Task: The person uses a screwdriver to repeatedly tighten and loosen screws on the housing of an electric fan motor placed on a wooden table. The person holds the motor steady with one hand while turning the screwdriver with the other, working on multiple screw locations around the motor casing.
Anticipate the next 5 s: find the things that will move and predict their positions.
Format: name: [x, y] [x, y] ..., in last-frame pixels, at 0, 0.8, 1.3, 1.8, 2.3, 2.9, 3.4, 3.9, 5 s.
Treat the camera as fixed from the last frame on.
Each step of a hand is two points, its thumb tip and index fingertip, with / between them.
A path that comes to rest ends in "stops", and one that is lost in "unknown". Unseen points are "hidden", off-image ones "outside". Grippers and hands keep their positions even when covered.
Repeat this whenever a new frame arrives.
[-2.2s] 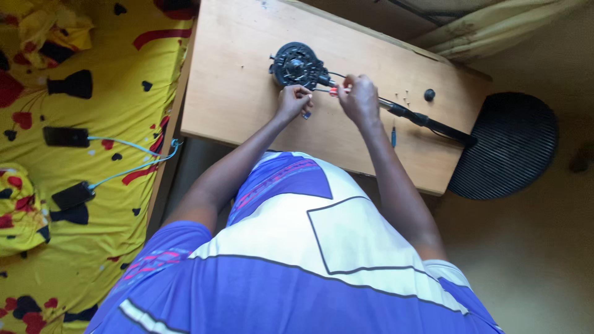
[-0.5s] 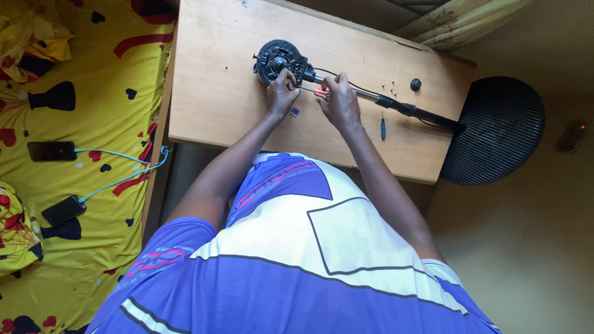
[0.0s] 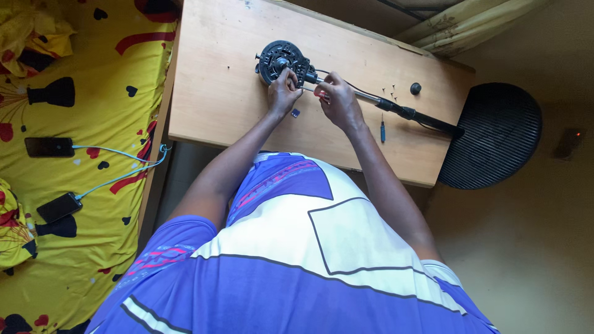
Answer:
red-handled screwdriver: [319, 93] [342, 97] [341, 118] [349, 127] [318, 86] [277, 48] [274, 47] [274, 47] [272, 42]
small dark screw: hidden [289, 83] [256, 71] [228, 60] [230, 62] stops
left hand: [301, 88]/[294, 82] [286, 84]/[283, 81] [219, 74]/[216, 69] [227, 60]/[221, 56] [253, 71]/[242, 65] [279, 70]/[256, 62] [279, 68]/[257, 61] stops
right hand: [321, 98]/[317, 92] [343, 100]/[342, 92] [342, 125]/[345, 117] [349, 134]/[356, 126] [321, 89]/[329, 82] [278, 50]/[283, 42] [276, 49]/[281, 41] [276, 49]/[280, 41] [270, 29]/[273, 5]

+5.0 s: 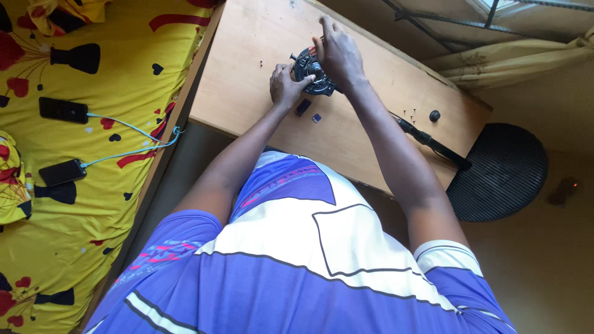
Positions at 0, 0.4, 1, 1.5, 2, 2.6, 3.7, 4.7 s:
right hand: [314, 39]/[322, 17] [312, 34]/[325, 31] [309, 33]/[312, 25] [309, 52]/[317, 39] [305, 33]/[318, 39] [313, 46]/[314, 33] [308, 44]/[304, 10] [305, 45]/[309, 42]

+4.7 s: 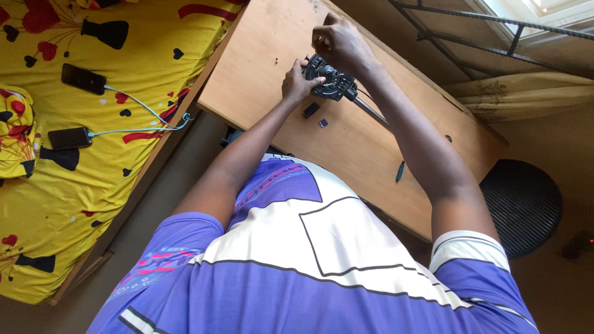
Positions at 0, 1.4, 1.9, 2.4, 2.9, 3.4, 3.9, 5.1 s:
left hand: [323, 80]/[307, 68] [322, 79]/[306, 68] [323, 79]/[306, 67] [318, 73]/[303, 58] [316, 68]/[313, 55] [314, 68]/[311, 57] stops
right hand: [315, 46]/[319, 43] [321, 41]/[340, 28] [326, 49]/[334, 35] [323, 45]/[336, 37] [328, 47]/[331, 32] [320, 51]/[322, 36] [318, 48]/[326, 35] [327, 55]/[331, 45]

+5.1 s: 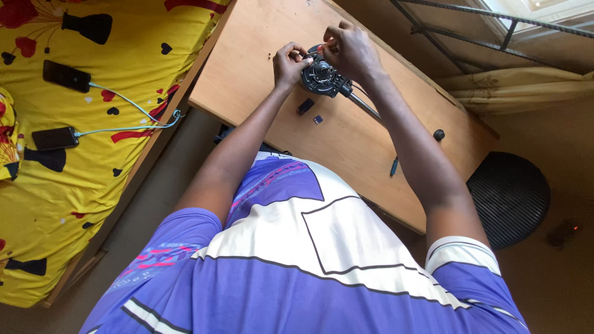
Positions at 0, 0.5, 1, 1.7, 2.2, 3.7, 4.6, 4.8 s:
red-handled screwdriver: [323, 49] [326, 51] [325, 52] [325, 55] [325, 50] [332, 51] [340, 60] [349, 63]
right hand: [325, 50]/[329, 39] [329, 46]/[342, 49] [326, 57]/[329, 44] [327, 63]/[326, 55] [324, 52]/[334, 40] [338, 51]/[345, 47] [343, 65]/[350, 58] [351, 66]/[359, 61]

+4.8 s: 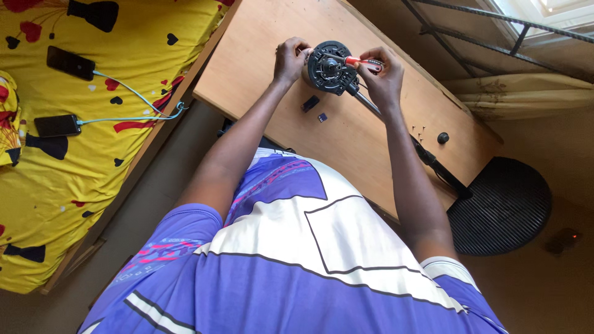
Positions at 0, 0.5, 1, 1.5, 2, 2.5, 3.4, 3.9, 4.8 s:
red-handled screwdriver: [353, 61] [342, 58] [330, 52] [330, 52] [327, 53] [326, 54] [332, 41] [332, 35] [329, 45]
left hand: [310, 49]/[308, 51] [315, 56]/[312, 48] [315, 55]/[312, 49] [316, 55]/[312, 52] [316, 55]/[312, 52] [316, 56]/[312, 54] [319, 59]/[314, 46] [335, 47]/[335, 39] [307, 62]/[303, 56]
right hand: [355, 64]/[363, 59] [345, 53]/[353, 49] [333, 52]/[342, 47] [330, 51]/[340, 45] [326, 54]/[336, 46] [325, 60]/[331, 49] [339, 45]/[338, 27] [319, 28]/outside [324, 35]/[331, 33]

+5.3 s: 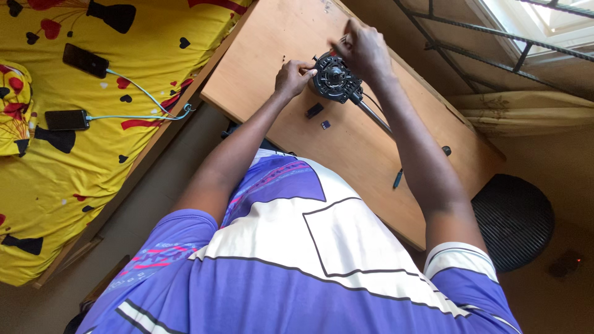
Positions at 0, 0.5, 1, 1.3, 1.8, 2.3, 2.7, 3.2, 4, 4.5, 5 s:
red-handled screwdriver: [336, 49] [339, 44] [337, 52] [346, 43] [344, 47] [350, 50] [346, 54] [345, 57] [356, 60] stops
left hand: [315, 73]/[312, 68] [315, 72]/[311, 68] [315, 72]/[312, 67] [316, 71]/[311, 67] [316, 71]/[311, 67] [315, 71]/[310, 67] [315, 72]/[310, 68] [316, 72]/[311, 67] [327, 78]/[323, 75] stops
right hand: [330, 41]/[348, 37] [338, 47]/[347, 29] [340, 39]/[352, 44] [333, 40]/[352, 33] [339, 40]/[348, 36] [340, 50]/[351, 39] [344, 59]/[353, 49] [344, 60]/[353, 53] [353, 51]/[363, 51] [355, 52]/[360, 51] [362, 61]/[363, 54]

